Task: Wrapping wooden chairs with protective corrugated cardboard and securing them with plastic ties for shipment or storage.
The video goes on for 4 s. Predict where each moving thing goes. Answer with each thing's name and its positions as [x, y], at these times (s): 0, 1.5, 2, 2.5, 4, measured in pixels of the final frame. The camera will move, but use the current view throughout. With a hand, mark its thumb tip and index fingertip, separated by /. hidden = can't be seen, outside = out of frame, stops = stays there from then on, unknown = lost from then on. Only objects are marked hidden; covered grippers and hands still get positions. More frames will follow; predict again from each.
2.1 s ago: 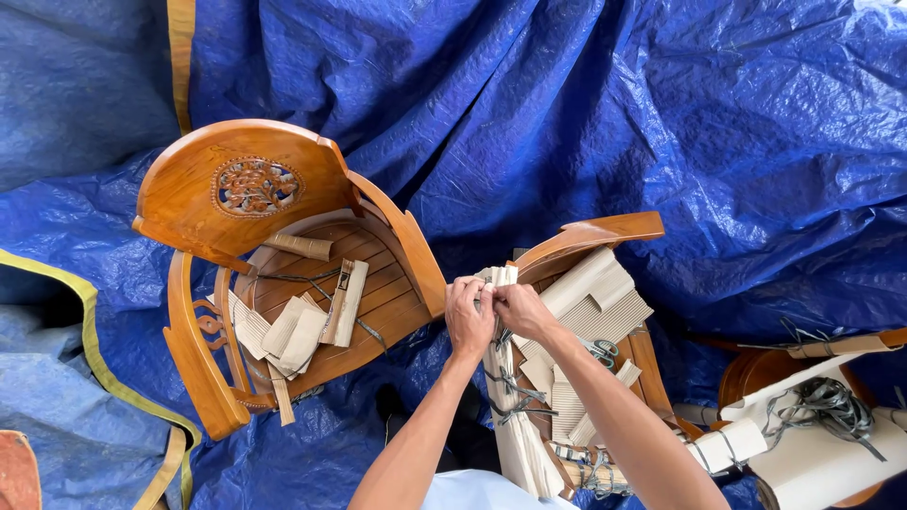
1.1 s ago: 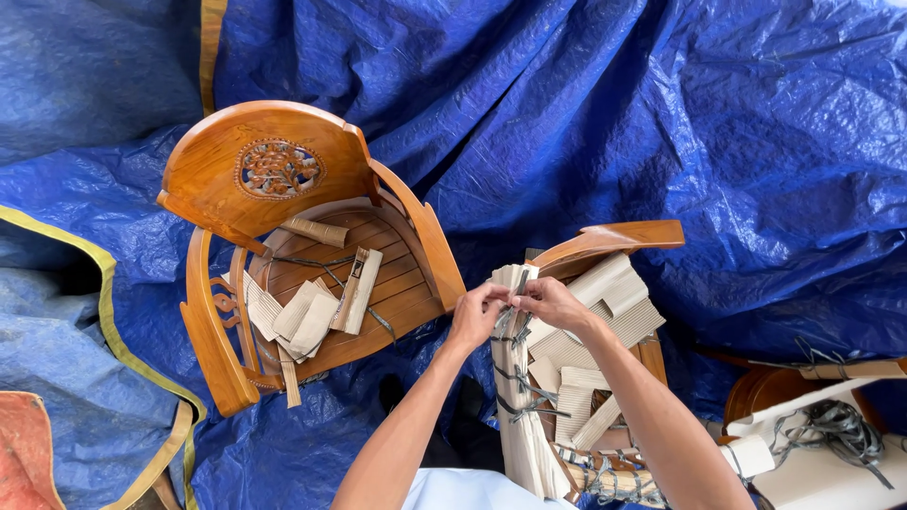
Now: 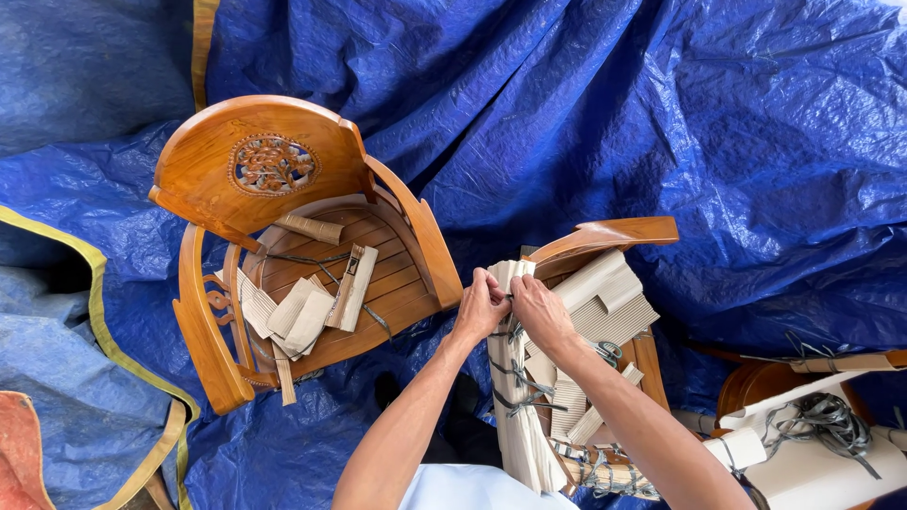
left hand: [511, 300]/[493, 284] [505, 294]/[509, 290] [505, 298]/[509, 292] [504, 297]/[507, 296] [500, 284]/[502, 280]

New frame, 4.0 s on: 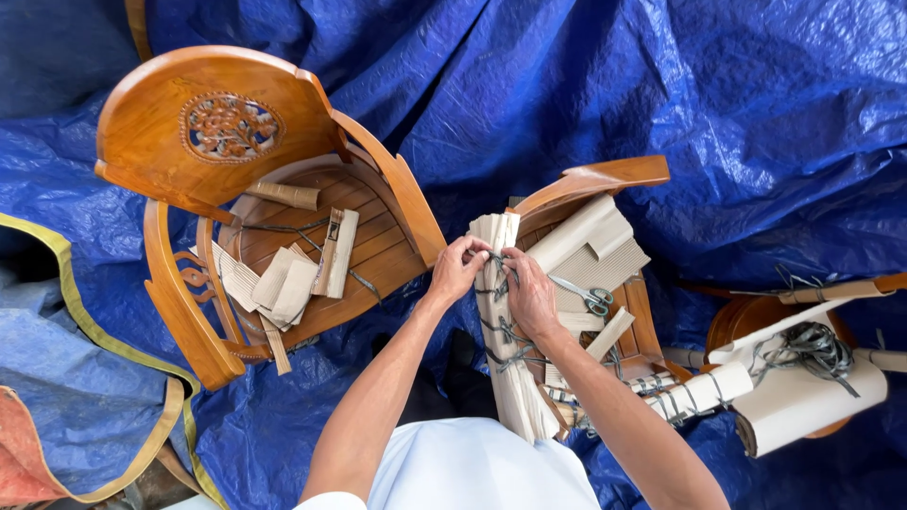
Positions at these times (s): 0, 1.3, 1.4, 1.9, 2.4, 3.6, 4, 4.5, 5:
dark gray plastic tie: [356, 276] [356, 276] [356, 276] [356, 276] [353, 282] [651, 425] [582, 299] [544, 292] [542, 293]
left hand: [486, 254]/[487, 250] [366, 320]/[358, 311] [348, 324]/[341, 316] [318, 376]/[315, 369] [306, 242]/[335, 246] unknown
right hand: [506, 269]/[508, 262] [389, 331]/[387, 311] [374, 321]/[374, 310] [357, 286]/[363, 271] [326, 285]/[327, 272] [601, 410]/[600, 406] [532, 279]/[530, 269] [505, 270]/[505, 266] [505, 268]/[507, 263]

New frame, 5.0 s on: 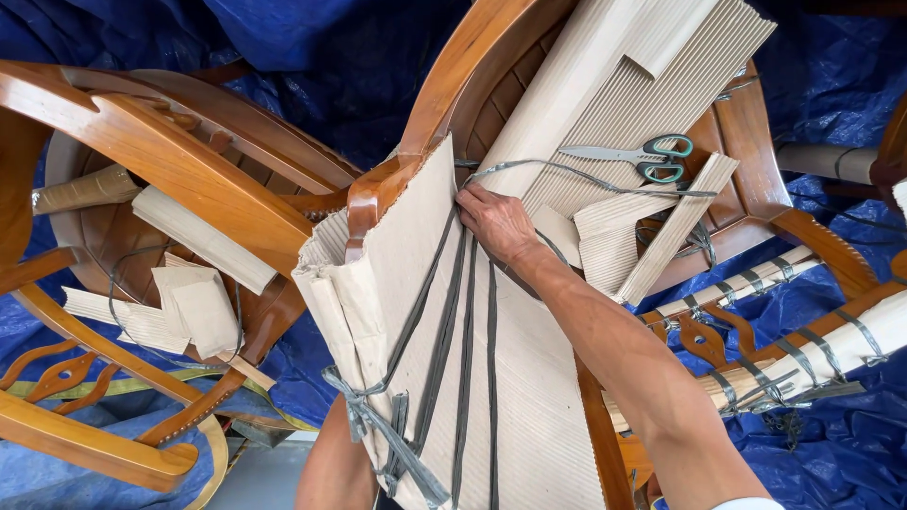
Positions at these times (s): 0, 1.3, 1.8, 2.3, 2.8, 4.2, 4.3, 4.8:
dark gray plastic tie: [574, 170] [573, 143] [570, 153] [569, 151] [564, 135] hidden hidden [589, 163]
right hand: [462, 213]/[461, 200] [461, 195]/[458, 185] [467, 209]/[462, 182] [470, 212]/[466, 198] [466, 185]/[462, 177] [511, 271]/[503, 255] [517, 274]/[500, 257] [521, 259]/[511, 254]

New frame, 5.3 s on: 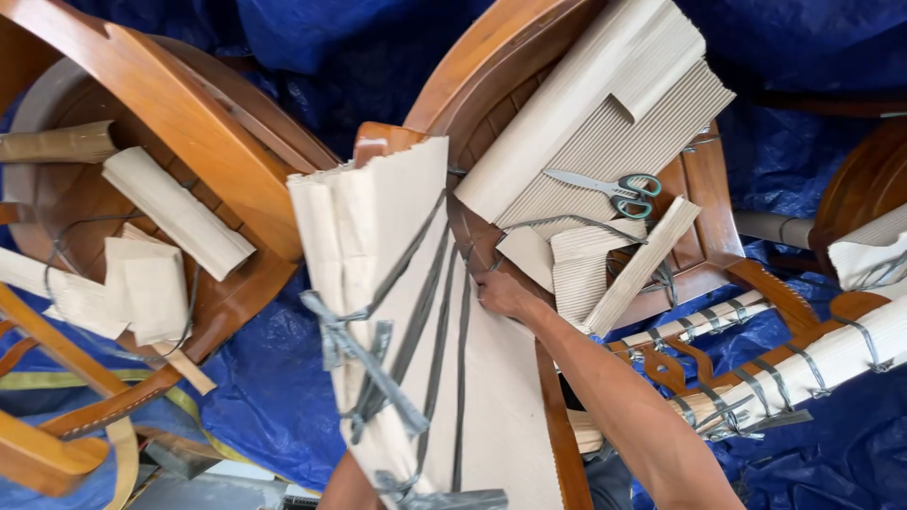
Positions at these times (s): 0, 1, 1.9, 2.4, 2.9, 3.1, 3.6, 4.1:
dark gray plastic tie: [546, 221] [531, 237] [524, 259] [423, 443] outside outside outside outside
right hand: [485, 290]/[472, 287] [497, 312]/[490, 298] [518, 309]/[513, 297] [577, 412]/[550, 401] outside outside outside outside

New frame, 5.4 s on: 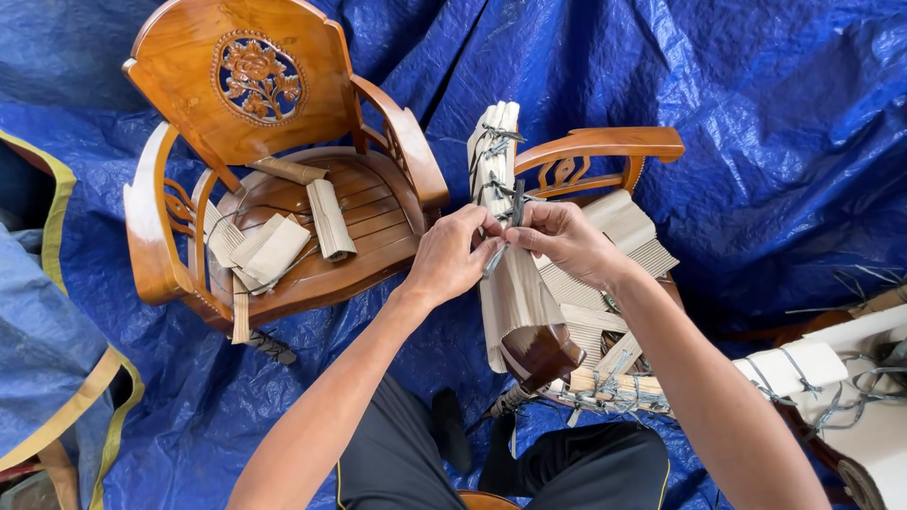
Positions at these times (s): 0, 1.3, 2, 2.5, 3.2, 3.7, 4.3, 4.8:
left hand: [502, 241]/[494, 238] [488, 248]/[481, 251] [478, 217]/[484, 229] [462, 230]/[467, 242] [465, 228]/[470, 240] [505, 241]/[503, 242] [524, 232]/[513, 220] [484, 204]/[501, 203]
right hand: [509, 234]/[513, 244] [544, 241]/[544, 246] [559, 218]/[541, 230] [568, 245]/[543, 248] [540, 235]/[533, 245] [520, 229]/[518, 230] [516, 235]/[519, 243] [518, 229]/[517, 244]

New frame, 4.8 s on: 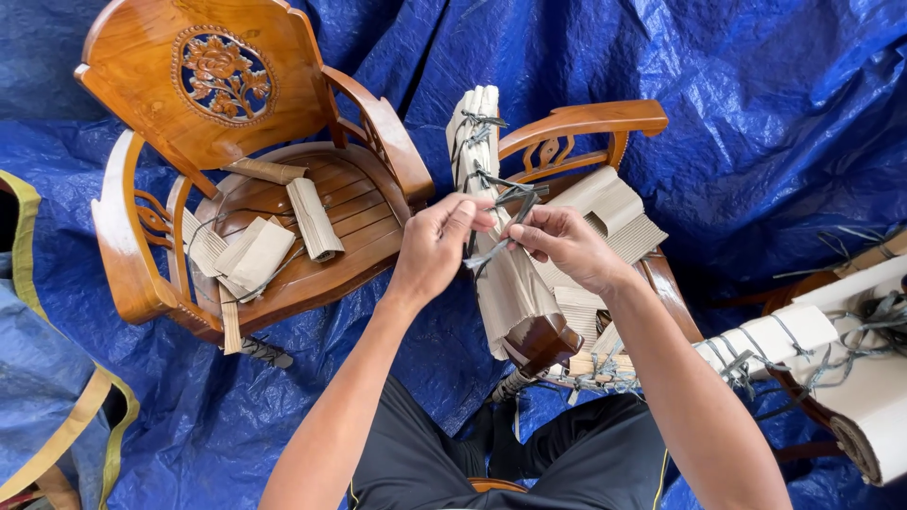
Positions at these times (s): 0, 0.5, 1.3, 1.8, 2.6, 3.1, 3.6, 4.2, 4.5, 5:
left hand: [474, 210]/[491, 207] [504, 248]/[504, 216] [502, 235]/[505, 220] [501, 237]/[502, 230] [493, 228]/[489, 227] [466, 248]/[466, 239] [461, 389]/[444, 358] [508, 333]/[490, 305] [410, 319]/[396, 303] [266, 255]/[273, 254]
right hand: [510, 232]/[510, 246] [516, 235]/[519, 246] [514, 247]/[518, 234] [512, 245]/[517, 234] [529, 259]/[531, 252] [550, 278]/[552, 265] [514, 308]/[553, 282] [523, 296]/[551, 287] [548, 311]/[578, 303] [604, 341]/[631, 334]

